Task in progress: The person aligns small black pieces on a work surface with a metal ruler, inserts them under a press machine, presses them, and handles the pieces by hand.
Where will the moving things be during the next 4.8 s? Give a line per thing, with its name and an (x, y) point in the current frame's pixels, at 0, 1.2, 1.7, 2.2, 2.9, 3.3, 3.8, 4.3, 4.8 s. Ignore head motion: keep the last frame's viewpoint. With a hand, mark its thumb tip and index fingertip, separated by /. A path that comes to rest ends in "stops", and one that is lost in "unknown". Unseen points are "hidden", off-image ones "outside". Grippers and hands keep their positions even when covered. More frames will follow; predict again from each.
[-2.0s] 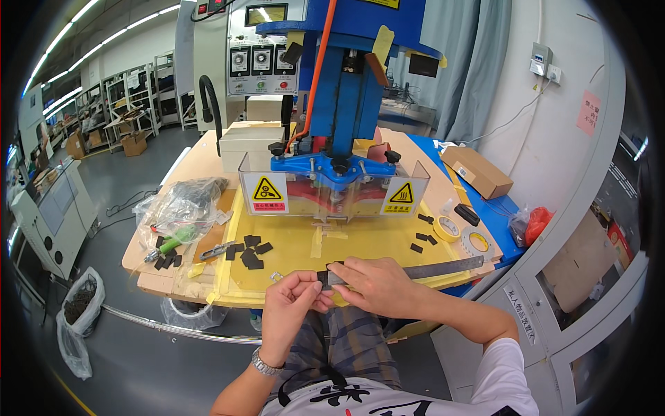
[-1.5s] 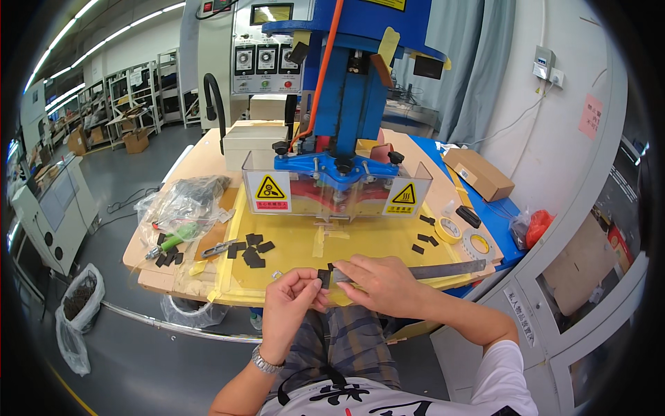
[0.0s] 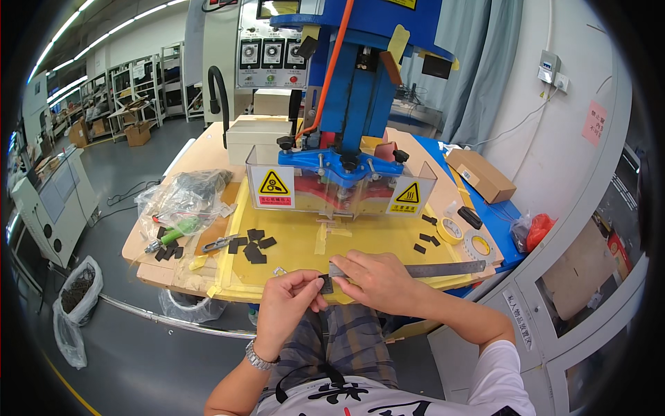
metal ruler: (412, 270) (410, 277) (409, 276) (410, 270) (453, 257) stops
small black rectangular piece: (325, 284) hidden (324, 281) (325, 284) (308, 283) hidden hidden hidden hidden
right hand: (338, 283)/(335, 260) (340, 293)/(335, 271) (338, 293)/(336, 270) (338, 282)/(336, 260) (404, 256)/(405, 242) (379, 267)/(380, 245) (335, 277)/(333, 262) (338, 280)/(334, 267) (343, 261)/(343, 245)

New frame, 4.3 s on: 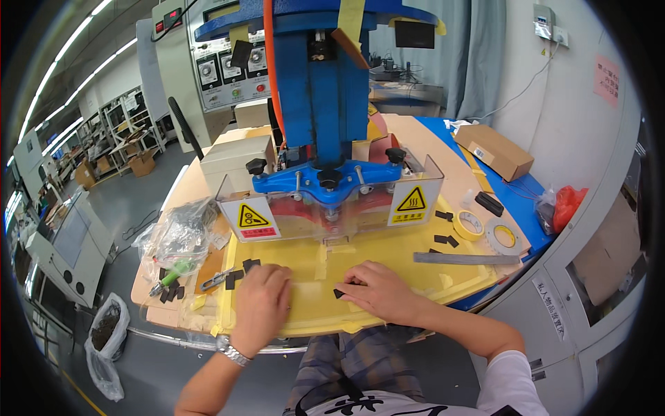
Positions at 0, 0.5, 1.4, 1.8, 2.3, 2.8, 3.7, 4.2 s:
small black rectangular piece: hidden hidden hidden hidden (312, 289) (324, 301) (311, 302) (320, 302)
left hand: (289, 286)/(288, 274) (269, 277)/(270, 274) (268, 277)/(266, 279) (263, 274)/(264, 272) (305, 291)/(306, 282) (326, 312)/(325, 293) (312, 314)/(306, 300) (317, 312)/(316, 299)
right hand: (346, 302)/(340, 288) (348, 280)/(347, 262) (341, 260)/(346, 239) (341, 258)/(342, 240) (340, 281)/(337, 269) (332, 299)/(332, 302) (323, 309)/(320, 297) (330, 310)/(325, 295)

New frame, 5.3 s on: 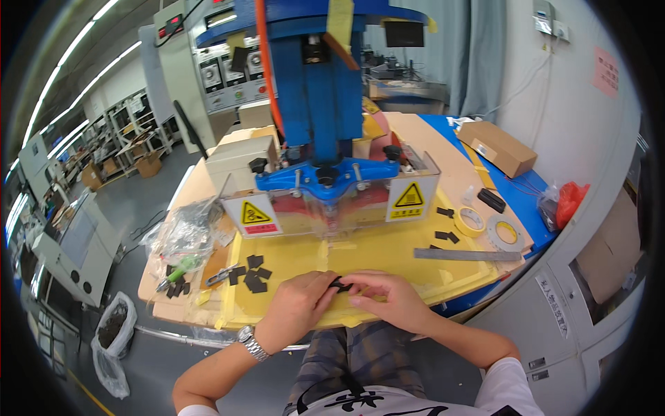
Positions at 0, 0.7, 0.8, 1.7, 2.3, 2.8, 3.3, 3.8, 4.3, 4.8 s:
small black rectangular piece: (337, 283) (341, 273) (340, 272) (335, 239) stops
left hand: (334, 293)/(335, 278) (336, 283)/(332, 276) (338, 282)/(335, 272) (312, 257)/(317, 238) (317, 255)/(326, 237) (317, 254)/(328, 234) (317, 254)/(331, 235) (317, 254)/(329, 235) stops
right hand: (353, 301)/(342, 280) (353, 299)/(344, 273) (354, 297)/(346, 271) (344, 268)/(345, 235) (345, 270)/(346, 238) (348, 262)/(351, 233) (346, 260)/(346, 233) (348, 259)/(347, 236) (351, 260)/(350, 240) (355, 259)/(351, 239)

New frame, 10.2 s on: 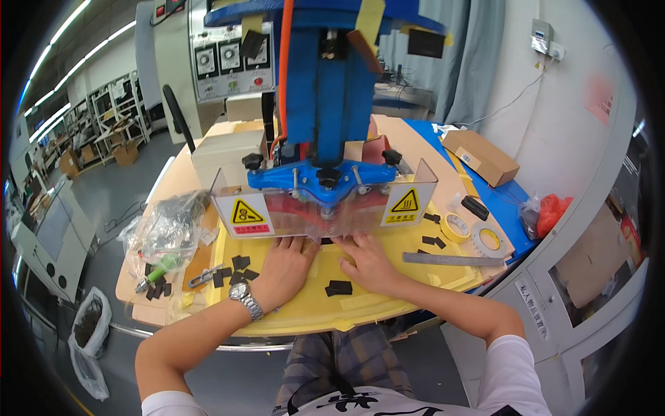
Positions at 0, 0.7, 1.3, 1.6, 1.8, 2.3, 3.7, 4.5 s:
left hand: (303, 258)/(316, 237) (302, 260)/(317, 241) (303, 257)/(316, 243) (304, 257)/(318, 243) (301, 256)/(315, 241) (310, 305)/(321, 290) (319, 291)/(323, 277) (318, 294)/(320, 287)
right hand: (340, 262)/(338, 239) (339, 262)/(336, 239) (340, 263)/(335, 242) (339, 263)/(334, 241) (337, 261)/(332, 239) (352, 289)/(345, 268) (341, 293)/(338, 278) (341, 294)/(339, 277)

